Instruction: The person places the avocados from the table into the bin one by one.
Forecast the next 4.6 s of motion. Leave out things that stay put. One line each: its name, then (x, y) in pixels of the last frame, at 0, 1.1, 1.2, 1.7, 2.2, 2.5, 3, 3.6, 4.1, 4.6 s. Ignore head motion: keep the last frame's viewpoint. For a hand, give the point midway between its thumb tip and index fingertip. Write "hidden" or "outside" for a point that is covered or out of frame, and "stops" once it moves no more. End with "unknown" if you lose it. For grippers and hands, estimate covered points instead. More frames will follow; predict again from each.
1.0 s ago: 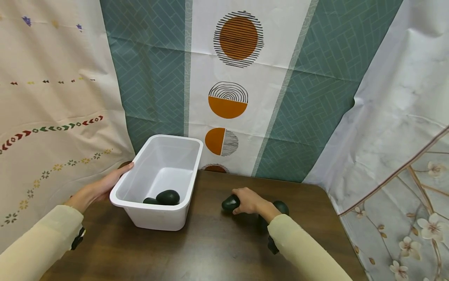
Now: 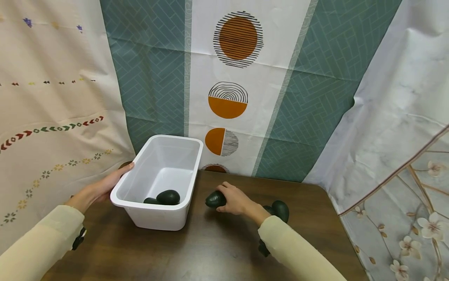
dark green avocado: (216, 200) (213, 191) (213, 190) (213, 184) (211, 179) (210, 176) (207, 173) (200, 171) (189, 170) (180, 172)
right hand: (213, 201) (210, 192) (210, 191) (210, 185) (208, 179) (207, 176) (204, 174) (197, 171) (186, 171) (178, 173)

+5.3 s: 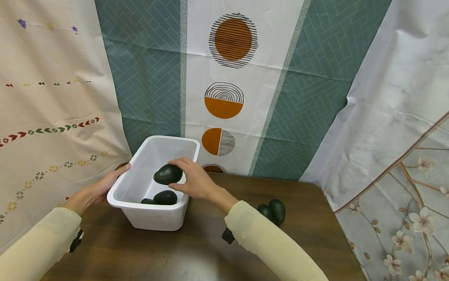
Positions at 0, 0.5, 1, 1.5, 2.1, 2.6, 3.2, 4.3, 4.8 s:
dark green avocado: (168, 174) (167, 165) (172, 157) (179, 155) (180, 157) (180, 159) (173, 166) (182, 184) (182, 184)
right hand: (166, 175) (165, 166) (171, 157) (178, 157) (179, 159) (179, 160) (181, 164) (190, 167) (206, 171)

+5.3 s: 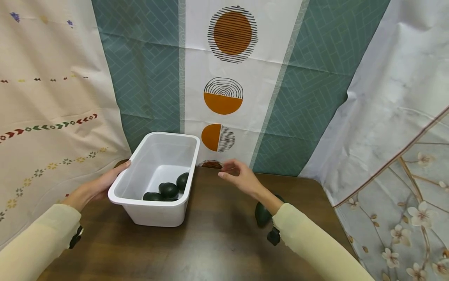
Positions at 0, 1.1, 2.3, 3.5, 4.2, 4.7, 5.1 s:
dark green avocado: (262, 215) (262, 215) (262, 215) (249, 215) (246, 213) stops
right hand: (219, 170) (240, 184) (255, 200) (254, 216) (251, 216) (251, 214) (248, 211)

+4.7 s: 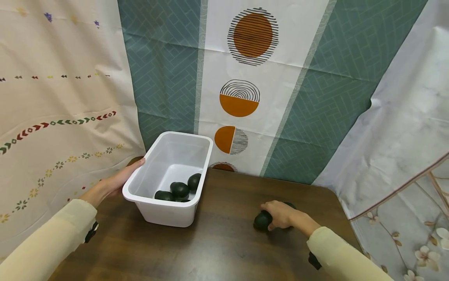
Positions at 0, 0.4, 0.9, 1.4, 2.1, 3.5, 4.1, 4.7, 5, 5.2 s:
dark green avocado: (263, 220) (260, 218) (251, 210) (239, 204) (227, 198) (221, 179) (214, 168) (207, 164) (201, 163) (196, 165)
right hand: (262, 219) (259, 216) (248, 211) (235, 205) (225, 200) (218, 179) (213, 169) (206, 164) (200, 164) (195, 165)

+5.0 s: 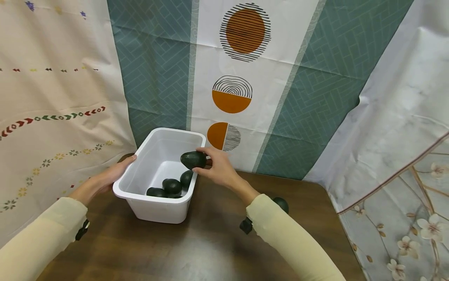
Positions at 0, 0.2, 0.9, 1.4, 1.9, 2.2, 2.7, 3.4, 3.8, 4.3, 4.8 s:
dark green avocado: (194, 160) (189, 161) (177, 167) (177, 162) (183, 154) (186, 154) (187, 155) (188, 157) (172, 179) stops
right hand: (192, 161) (187, 162) (176, 167) (175, 162) (183, 155) (186, 154) (187, 156) (188, 157) (186, 158) (188, 159) (201, 165)

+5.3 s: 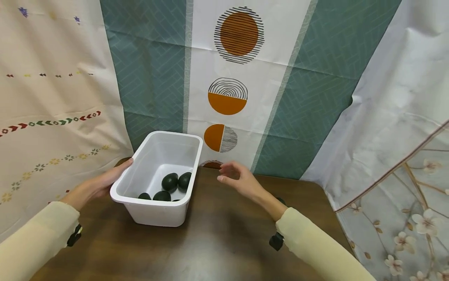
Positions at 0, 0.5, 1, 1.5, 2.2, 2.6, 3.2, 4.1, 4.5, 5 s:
right hand: (217, 173) (233, 183) (241, 186) (252, 185) (261, 190) (266, 193) (272, 198) (271, 205) stops

